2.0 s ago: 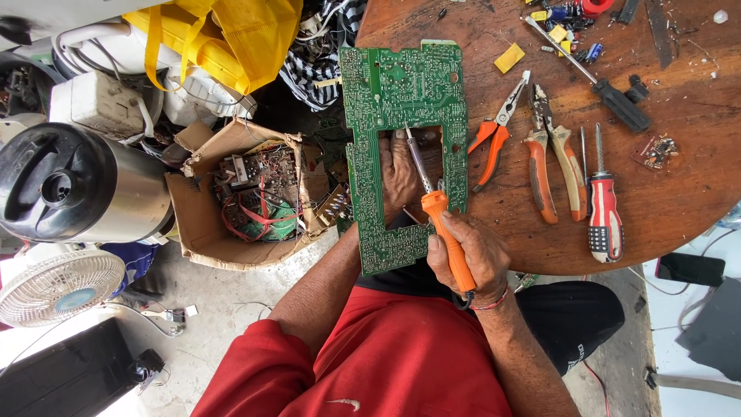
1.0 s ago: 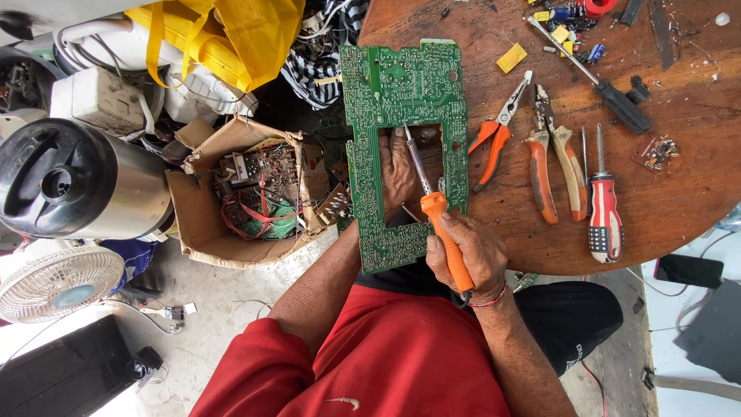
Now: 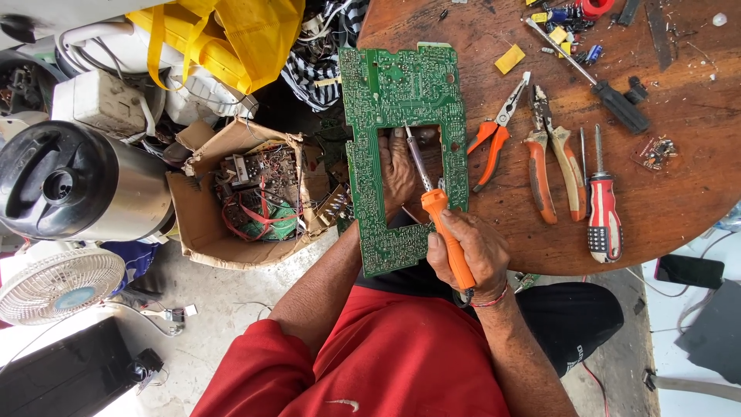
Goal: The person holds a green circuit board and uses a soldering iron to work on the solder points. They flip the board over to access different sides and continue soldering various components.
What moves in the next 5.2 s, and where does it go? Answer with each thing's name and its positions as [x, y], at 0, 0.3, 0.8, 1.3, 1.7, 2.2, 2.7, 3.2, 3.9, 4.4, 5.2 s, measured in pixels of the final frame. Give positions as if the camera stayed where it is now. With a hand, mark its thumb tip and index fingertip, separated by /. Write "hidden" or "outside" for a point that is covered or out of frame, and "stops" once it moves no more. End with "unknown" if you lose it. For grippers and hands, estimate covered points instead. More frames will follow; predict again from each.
orange-handled soldering iron: [438, 211] [435, 210] [436, 209] [436, 209] [434, 206] [434, 208] [434, 208] [436, 208] [440, 195] [437, 190] [436, 189]
right hand: [433, 236]/[442, 214] [431, 234]/[440, 214] [431, 236]/[440, 214] [430, 235]/[439, 214] [429, 233]/[438, 212] [429, 235]/[437, 213] [430, 234]/[438, 212] [431, 234]/[439, 212] [440, 220]/[446, 200] [437, 214]/[443, 195] [434, 213]/[440, 194]

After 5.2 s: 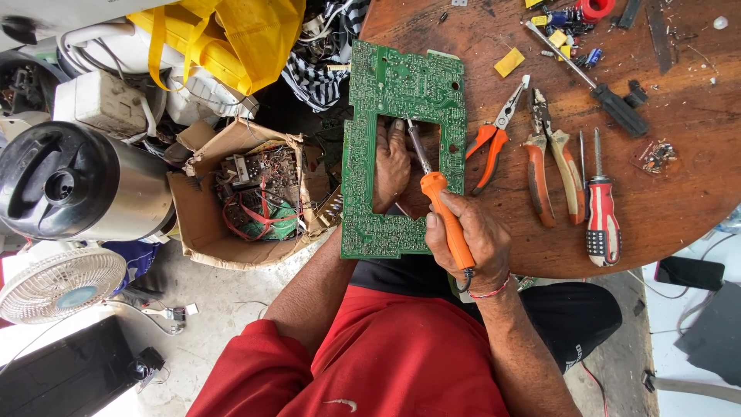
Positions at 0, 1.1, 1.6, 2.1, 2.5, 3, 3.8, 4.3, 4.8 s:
left hand: [408, 151]/[406, 125] [412, 147]/[408, 123] [407, 151]/[403, 127] [409, 149]/[405, 126] [410, 144]/[406, 121] [410, 150]/[405, 124] [422, 151]/[412, 123] stops

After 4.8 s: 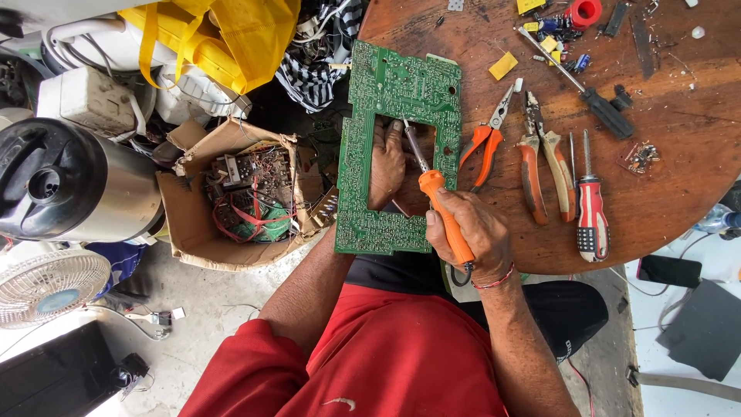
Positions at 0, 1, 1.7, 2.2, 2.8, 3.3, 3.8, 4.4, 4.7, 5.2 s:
left hand: [416, 151]/[405, 123] [415, 151]/[402, 124] [415, 149]/[401, 122] [413, 150]/[397, 122] [399, 126]/[382, 114] [398, 127]/[388, 119] [400, 128]/[396, 124] [409, 137]/[402, 127] [411, 140]/[406, 127] [411, 145]/[408, 128]

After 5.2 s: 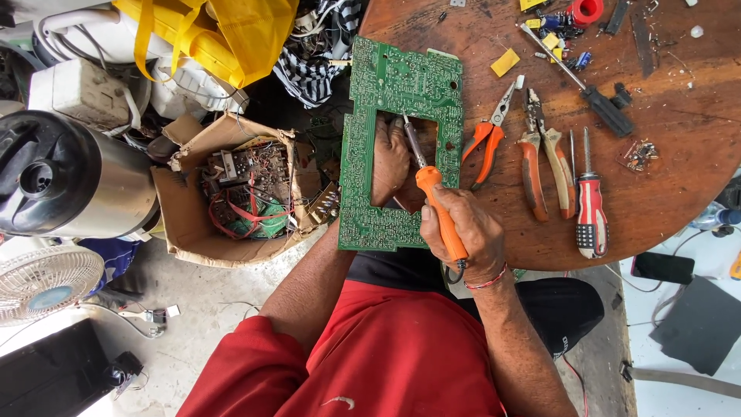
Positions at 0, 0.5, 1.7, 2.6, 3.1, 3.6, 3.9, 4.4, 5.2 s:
green circuit board: [406, 104] [406, 104] [407, 106] [407, 106] [407, 103] [403, 88] [421, 104] [486, 125] [486, 76]
orange-handled soldering iron: [431, 185] [430, 184] [430, 184] [430, 185] [437, 189] [441, 219] [462, 210] [597, 126] [620, 54]
left hand: [411, 142]/[408, 126] [411, 139]/[408, 126] [409, 142]/[408, 128] [407, 141]/[406, 131] [406, 127]/[407, 130] [388, 134]/[390, 121] [426, 129]/[414, 108] [419, 156]/[427, 145] [484, 88]/[412, 22]
right hand: [426, 207]/[431, 191] [425, 207]/[431, 190] [425, 207]/[431, 189] [425, 206]/[430, 191] [435, 211]/[441, 193] [404, 259]/[425, 233] [432, 244]/[449, 232] [520, 170]/[564, 152] [519, 112]/[582, 91]

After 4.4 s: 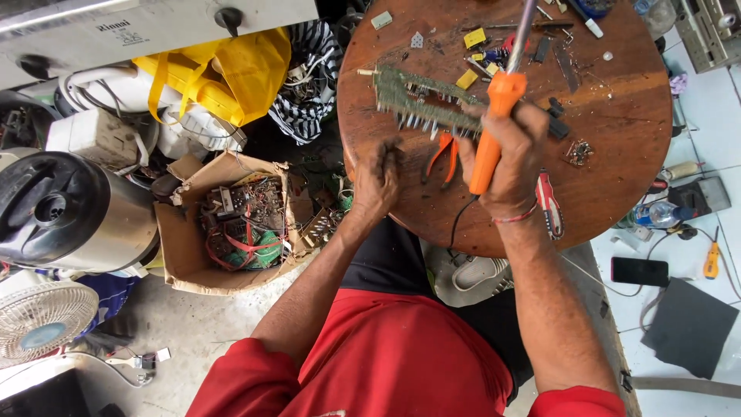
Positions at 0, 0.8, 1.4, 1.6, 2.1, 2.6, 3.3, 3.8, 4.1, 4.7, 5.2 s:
green circuit board: [431, 102] [434, 77] [500, 101] [513, 129] [532, 121] [558, 124] [515, 139] [420, 132] [385, 159] [431, 155] [492, 186]
orange-handled soldering iron: [506, 93] [503, 36] [670, 106] [712, 156] [734, 129] outside [697, 151] [646, 233] [554, 271] [512, 284] [549, 201]
left hand: [393, 154]/[399, 146] [440, 97]/[379, 50] [473, 117]/[392, 46] [481, 133]/[397, 57] [502, 153]/[425, 79] [497, 165]/[437, 86] [497, 172]/[438, 98] [463, 170]/[452, 134] [434, 187]/[419, 107] [447, 200]/[450, 150] [465, 200]/[455, 161]
right hand: [462, 136]/[486, 113] [451, 88]/[483, 62] [557, 133]/[646, 112] [574, 180]/[634, 145] [567, 161]/[708, 144] [600, 172]/[737, 152] [557, 194]/[639, 176] [566, 293]/[626, 272] [552, 309]/[569, 289] [490, 318]/[520, 305] [525, 247]/[551, 227]

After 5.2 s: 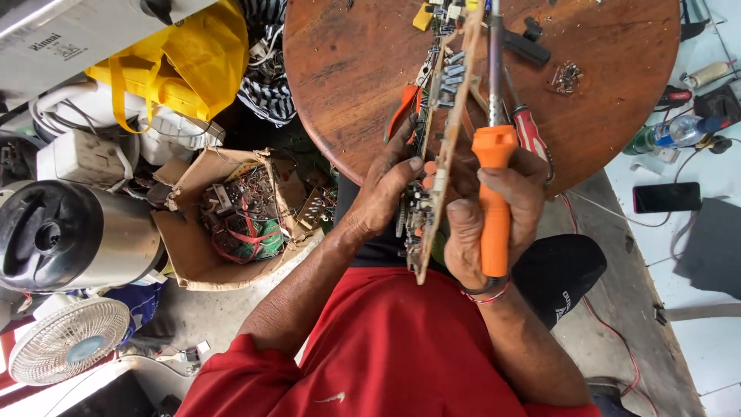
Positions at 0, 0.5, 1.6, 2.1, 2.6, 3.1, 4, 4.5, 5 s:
green circuit board: [442, 139] [366, 183] [339, 181] [341, 179] [355, 188] stops
orange-handled soldering iron: [494, 148] [495, 258] [435, 289] [435, 281] [437, 288] [436, 289] [437, 294] stops
left hand: [422, 160]/[414, 116] [348, 154]/[388, 148] [334, 145]/[398, 107] [322, 167]/[388, 118] [344, 164]/[429, 110] [352, 170]/[387, 153] [347, 168]/[426, 102] [347, 168]/[427, 109] [348, 172]/[425, 102]
right hand: [473, 208]/[503, 179] [489, 284]/[496, 271] [439, 322]/[458, 304] [434, 319]/[460, 297] [434, 326]/[462, 307] stops

